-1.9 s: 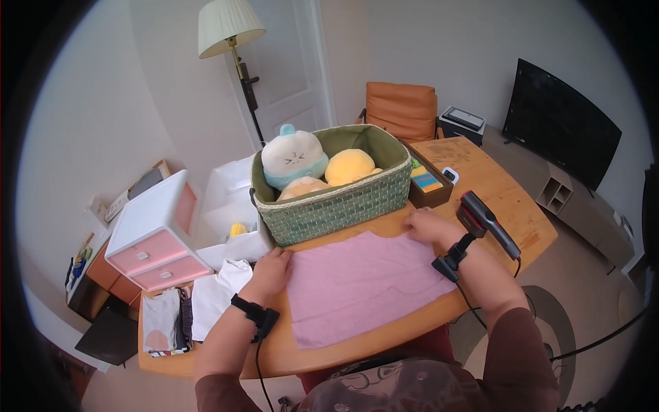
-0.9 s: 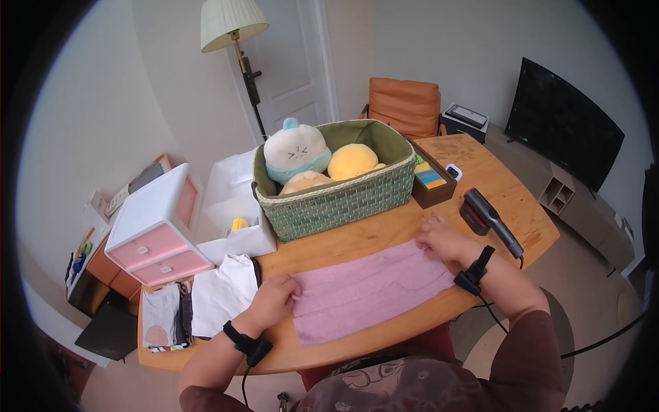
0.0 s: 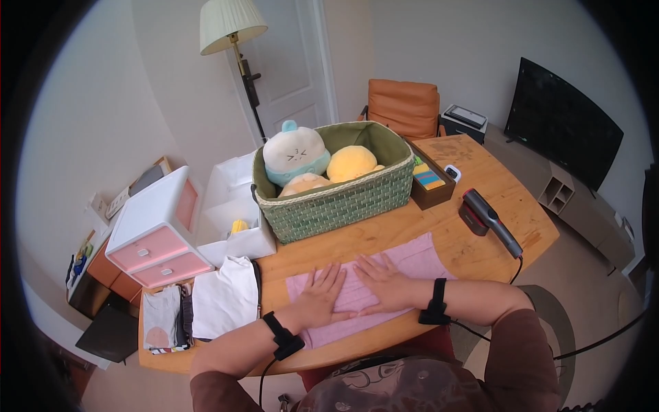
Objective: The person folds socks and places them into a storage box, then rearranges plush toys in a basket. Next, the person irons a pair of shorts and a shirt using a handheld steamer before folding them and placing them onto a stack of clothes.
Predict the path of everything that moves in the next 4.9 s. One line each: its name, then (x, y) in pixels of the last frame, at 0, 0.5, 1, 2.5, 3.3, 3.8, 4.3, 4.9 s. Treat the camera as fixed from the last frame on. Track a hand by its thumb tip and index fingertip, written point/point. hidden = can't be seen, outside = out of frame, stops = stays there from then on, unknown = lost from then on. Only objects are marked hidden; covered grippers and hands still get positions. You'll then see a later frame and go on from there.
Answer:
pink sleeveless shirt with ice cream print: (366, 293) (366, 293) (366, 293) (343, 298) (378, 271) (380, 278) (375, 239) (359, 284)
left hand: (352, 317)/(342, 270) (340, 320)/(331, 277) (333, 320)/(326, 280) (262, 340)/(277, 327) (358, 243)/(354, 243) (361, 258)/(356, 253) (341, 235)/(340, 222) (342, 270)/(335, 253)
right hand: (363, 313)/(357, 267) (391, 297)/(389, 254) (411, 279)/(411, 240) (350, 335)/(339, 335) (417, 258)/(411, 245) (408, 260)/(416, 240) (411, 245)/(424, 235) (378, 279)/(370, 260)

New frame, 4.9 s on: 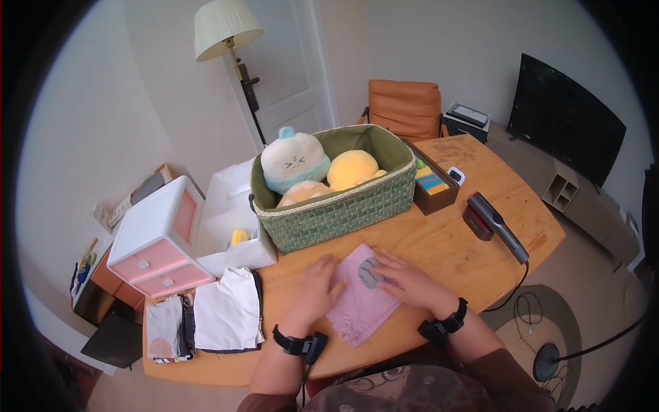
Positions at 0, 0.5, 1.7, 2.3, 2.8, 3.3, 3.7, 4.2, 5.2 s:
left hand: (343, 281)/(336, 263) (379, 309)/(358, 271) (319, 273)/(312, 265) (328, 271)/(319, 270) (322, 265)/(316, 261) (319, 270)/(308, 259) stops
right hand: (380, 289)/(371, 269) (358, 296)/(352, 264) (389, 284)/(394, 285) (370, 257)/(377, 248) (373, 252)/(373, 237) (373, 255)/(372, 235) (375, 253)/(373, 235) (375, 242)/(365, 234) (374, 238)/(378, 232)

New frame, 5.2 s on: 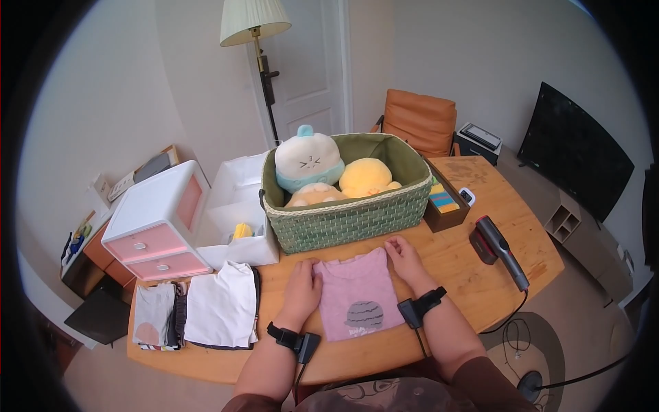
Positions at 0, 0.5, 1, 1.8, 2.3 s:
left hand: (319, 276)/(316, 263) (320, 275)/(316, 263) (320, 276)/(316, 264) (319, 272)/(311, 258) (331, 284)/(317, 259)

